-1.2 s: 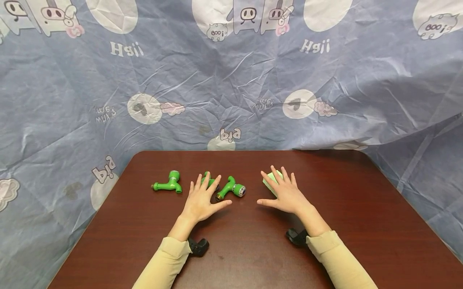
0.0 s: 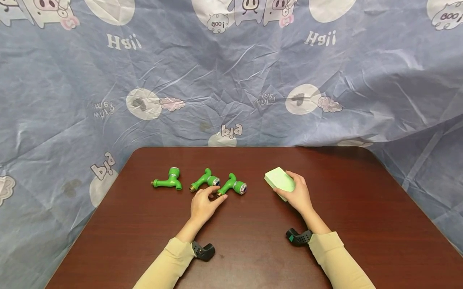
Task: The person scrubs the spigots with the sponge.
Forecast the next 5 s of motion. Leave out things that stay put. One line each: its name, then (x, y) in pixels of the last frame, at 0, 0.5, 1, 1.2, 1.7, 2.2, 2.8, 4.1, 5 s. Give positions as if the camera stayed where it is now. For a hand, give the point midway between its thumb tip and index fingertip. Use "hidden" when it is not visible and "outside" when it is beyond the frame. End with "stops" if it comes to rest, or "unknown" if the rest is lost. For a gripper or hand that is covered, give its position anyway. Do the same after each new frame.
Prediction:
green spigot: (232, 184) (232, 184) (233, 182) (234, 183) (240, 177) (241, 181) (243, 169) (241, 161) (233, 149)
light green sponge: (280, 181) (281, 180) (279, 177) (278, 178) (268, 180) (263, 186) (264, 172) (262, 158) (268, 147)
left hand: (229, 192) (230, 192) (229, 188) (229, 186) (233, 184) (234, 185) (234, 170) (230, 161) (224, 156)
right hand: (286, 180) (287, 181) (286, 178) (285, 179) (275, 179) (267, 186) (268, 172) (270, 161) (280, 149)

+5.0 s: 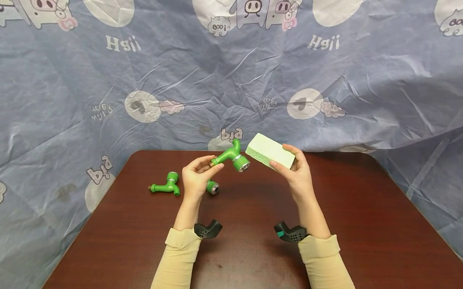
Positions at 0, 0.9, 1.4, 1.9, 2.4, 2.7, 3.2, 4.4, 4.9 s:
green spigot: (234, 154) (237, 161) (240, 157) (246, 162) (244, 164) (231, 167) (235, 162) (238, 157) (241, 157)
light green sponge: (270, 153) (262, 155) (271, 152) (267, 152) (263, 154) (254, 159) (261, 156) (267, 158) (270, 157)
left hand: (224, 161) (235, 166) (231, 165) (237, 168) (238, 169) (237, 168) (234, 167) (227, 160) (232, 163)
right hand: (282, 155) (274, 159) (282, 156) (278, 156) (274, 157) (266, 161) (274, 159) (278, 158) (280, 158)

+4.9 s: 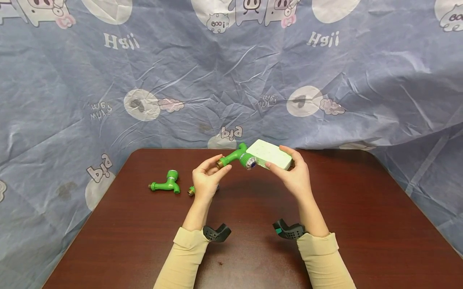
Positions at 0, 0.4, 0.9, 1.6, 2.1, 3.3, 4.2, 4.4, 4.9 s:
green spigot: (240, 155) (240, 159) (237, 159) (239, 163) (238, 164) (234, 166) (233, 164) (235, 166) (241, 168)
light green sponge: (269, 155) (270, 154) (274, 150) (267, 154) (263, 154) (256, 157) (263, 153) stops
right hand: (280, 156) (281, 155) (286, 153) (280, 157) (276, 157) (267, 160) (273, 156) stops

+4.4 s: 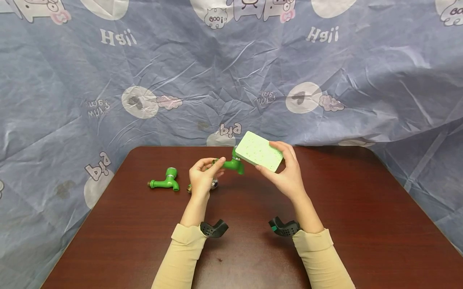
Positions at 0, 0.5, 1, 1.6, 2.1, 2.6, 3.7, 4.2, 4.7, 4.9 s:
green spigot: (234, 164) (240, 165) (239, 169) (235, 169) (239, 158) (240, 158) (233, 154) (233, 154) (233, 154) (237, 147)
light green sponge: (259, 152) (259, 151) (253, 156) (252, 157) (267, 148) (272, 149) (264, 155) (261, 156) (258, 160) (255, 163)
left hand: (224, 160) (232, 166) (233, 167) (231, 164) (227, 162) (228, 161) (223, 158) (225, 160) (231, 160) (232, 161)
right hand: (269, 156) (269, 155) (264, 160) (263, 160) (278, 151) (282, 153) (274, 158) (271, 159) (269, 161) (266, 163)

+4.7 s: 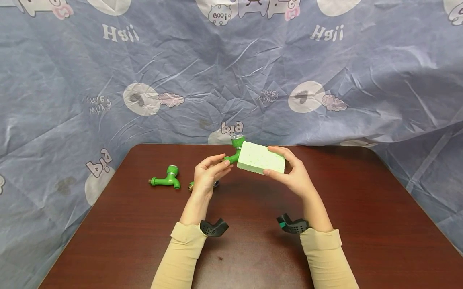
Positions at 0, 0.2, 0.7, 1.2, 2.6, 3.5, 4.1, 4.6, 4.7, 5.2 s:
green spigot: (236, 153) (239, 146) (246, 146) (246, 145) (239, 150) (238, 149) (237, 162) (234, 154) (234, 153) (245, 148)
left hand: (233, 159) (234, 160) (236, 161) (236, 160) (232, 158) (237, 161) (241, 168) (236, 161) stops

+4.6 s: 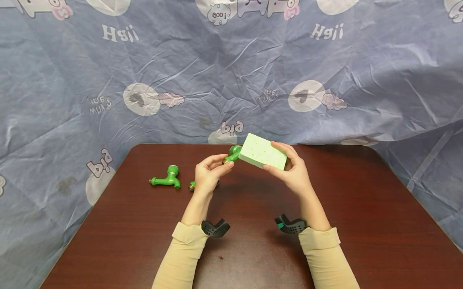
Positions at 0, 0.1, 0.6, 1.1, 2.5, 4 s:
green spigot: (234, 153) (234, 153) (244, 147) (249, 149) (240, 149) (243, 149)
light green sponge: (263, 153) (261, 154) (258, 164) (257, 167) (274, 152) (265, 161)
left hand: (235, 160) (234, 159) (236, 159) (236, 158) (229, 153) (228, 152)
right hand: (274, 155) (272, 158) (269, 165) (268, 168) (284, 153) (275, 161)

